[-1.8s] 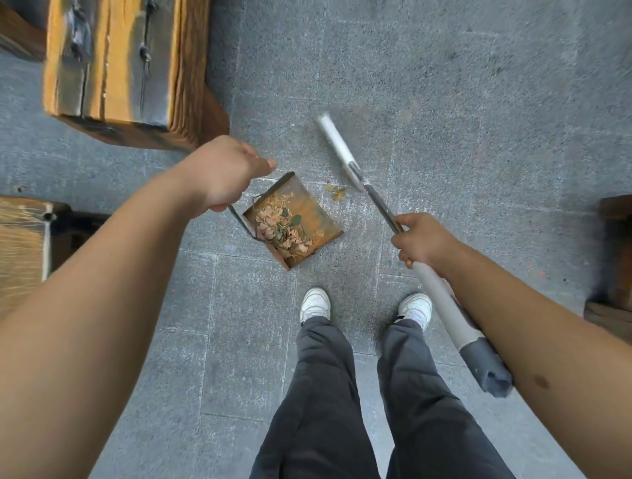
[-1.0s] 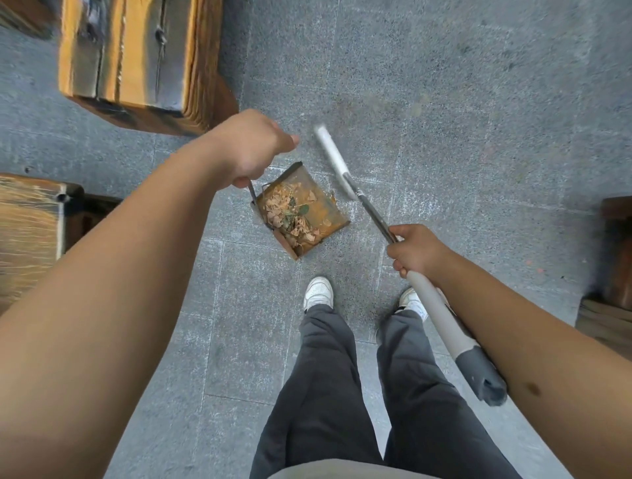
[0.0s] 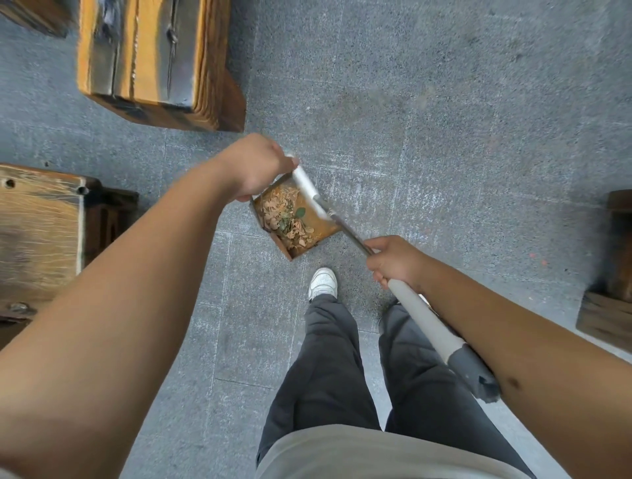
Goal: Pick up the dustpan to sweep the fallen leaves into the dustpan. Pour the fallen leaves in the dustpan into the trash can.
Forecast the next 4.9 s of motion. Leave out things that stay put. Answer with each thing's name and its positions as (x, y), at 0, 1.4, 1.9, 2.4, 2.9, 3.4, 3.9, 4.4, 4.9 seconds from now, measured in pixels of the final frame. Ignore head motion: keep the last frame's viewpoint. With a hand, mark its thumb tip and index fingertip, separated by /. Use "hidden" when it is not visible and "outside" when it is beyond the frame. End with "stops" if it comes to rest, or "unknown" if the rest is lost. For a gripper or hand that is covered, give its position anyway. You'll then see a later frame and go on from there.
rusty long-handled metal dustpan: (293, 215) (271, 249) (285, 184) outside outside hidden hidden hidden hidden
white broom with gray grip: (367, 251) (362, 290) (425, 239) outside outside outside hidden outside outside
pile of dry fallen leaves: (286, 218) (256, 257) (249, 194) hidden hidden hidden hidden hidden hidden
left hand: (298, 158)/(270, 170) (251, 218)/(221, 231) (247, 100)/(210, 133) outside unknown
right hand: (368, 269)/(361, 247) (366, 311)/(351, 285) (431, 267)/(410, 236) outside outside outside unknown

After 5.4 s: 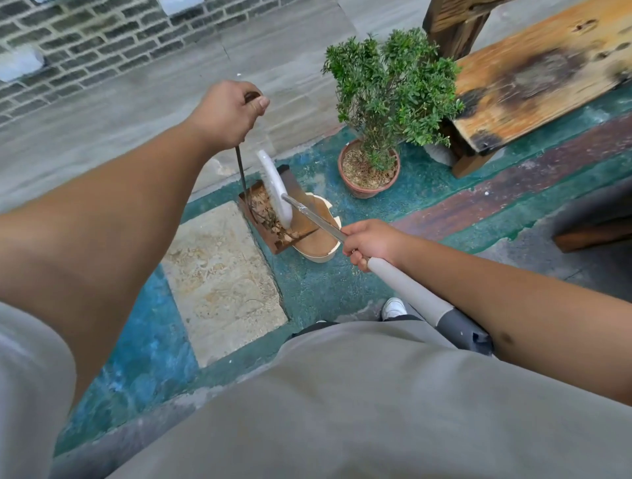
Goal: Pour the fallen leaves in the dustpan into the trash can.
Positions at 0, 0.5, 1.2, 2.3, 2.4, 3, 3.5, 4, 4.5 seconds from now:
rusty long-handled metal dustpan: (275, 210) (271, 207) (264, 215) (258, 217) (261, 218) (263, 208) (264, 205) (271, 202) (271, 211)
white broom with gray grip: (340, 235) (342, 241) (330, 253) (346, 259) (341, 254) (355, 257) (341, 257) (347, 246) (364, 252)
pile of dry fallen leaves: (266, 210) (264, 208) (259, 215) (262, 220) (267, 222) (271, 223) (269, 226) (278, 218) (283, 230)
left hand: (265, 97)/(260, 115) (281, 121)/(275, 123) (272, 138)/(266, 136) (263, 144)/(258, 144) (265, 147)/(260, 146) (272, 148)/(268, 148) (275, 147)/(269, 148) (279, 147)/(273, 148) (278, 162)/(273, 163)
right hand: (346, 253)/(334, 240) (348, 260)/(342, 242) (334, 271)/(330, 251) (362, 278)/(357, 277) (356, 271)/(352, 271) (369, 271)/(363, 270) (356, 275)/(354, 275) (360, 263)/(358, 263) (385, 274)/(378, 271)

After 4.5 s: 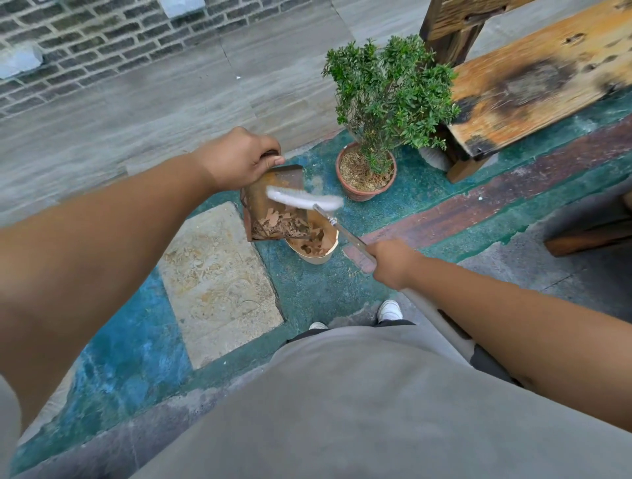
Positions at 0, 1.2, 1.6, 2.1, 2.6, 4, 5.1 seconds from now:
rusty long-handled metal dustpan: (273, 203) (267, 198) (263, 195) (274, 194) (289, 203) stops
white broom with gray grip: (362, 248) (365, 245) (340, 236) (343, 247) (376, 255) (377, 248) (374, 241)
pile of dry fallen leaves: (283, 225) (312, 240) stops
left hand: (281, 156)/(275, 157) (276, 155)/(270, 156) (283, 158)/(274, 159) (280, 152)/(276, 153) (302, 165)/(292, 166) (306, 189)/(290, 189) (301, 169)/(292, 167)
right hand: (383, 269)/(376, 266) (395, 274)/(385, 269) (371, 261)/(361, 256) (373, 273)/(362, 266) (405, 285)/(395, 280) (408, 277)/(397, 267) (404, 272)/(394, 266)

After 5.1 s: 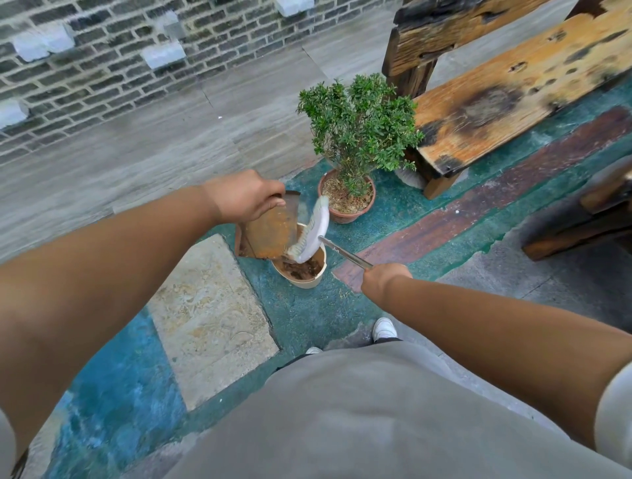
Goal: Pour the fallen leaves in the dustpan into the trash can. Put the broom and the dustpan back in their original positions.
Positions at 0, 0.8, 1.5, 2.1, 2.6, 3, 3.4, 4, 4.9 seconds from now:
rusty long-handled metal dustpan: (268, 229) (244, 234) (238, 267) (232, 273) (275, 261) (384, 264) outside outside hidden
white broom with gray grip: (357, 260) (348, 262) (357, 262) (361, 262) (370, 270) (481, 256) outside outside hidden
left hand: (281, 199)/(272, 197) (243, 185)/(240, 185) (210, 174)/(205, 176) (213, 170)/(208, 173) (266, 141)/(260, 146) (416, 156)/(400, 163) outside outside unknown
right hand: (387, 287)/(377, 282) (382, 287)/(372, 281) (389, 280)/(380, 278) (388, 283)/(379, 275) (387, 285)/(368, 268) (498, 260)/(460, 244) outside outside unknown

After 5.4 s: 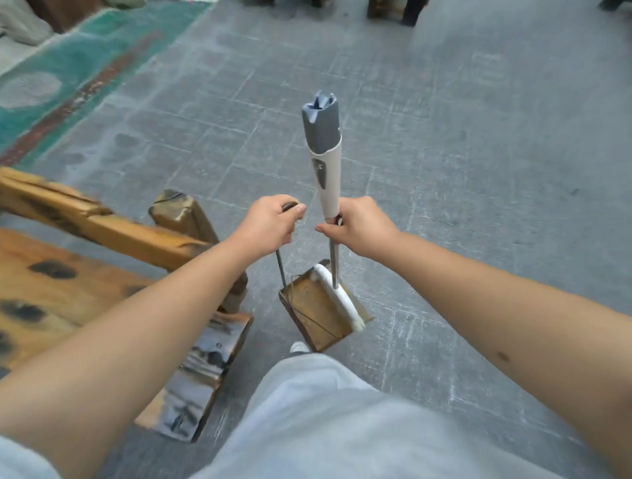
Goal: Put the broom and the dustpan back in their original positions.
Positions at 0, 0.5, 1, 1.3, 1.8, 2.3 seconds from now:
rusty long-handled metal dustpan: (323, 307) (276, 151) (193, 132) (154, 153) (151, 185) (147, 146)
white broom with gray grip: (333, 234) (269, 107) (170, 90) (134, 118) (124, 163) (148, 192)
left hand: (300, 208)/(300, 221) (249, 107)/(249, 114) (163, 115)/(163, 121) (139, 149)/(144, 148) (132, 200)/(133, 202) (109, 170)/(103, 179)
right hand: (318, 228)/(335, 229) (257, 104)/(262, 102) (158, 93)/(160, 82) (125, 121)/(130, 111) (127, 167)/(124, 165) (150, 196)/(146, 199)

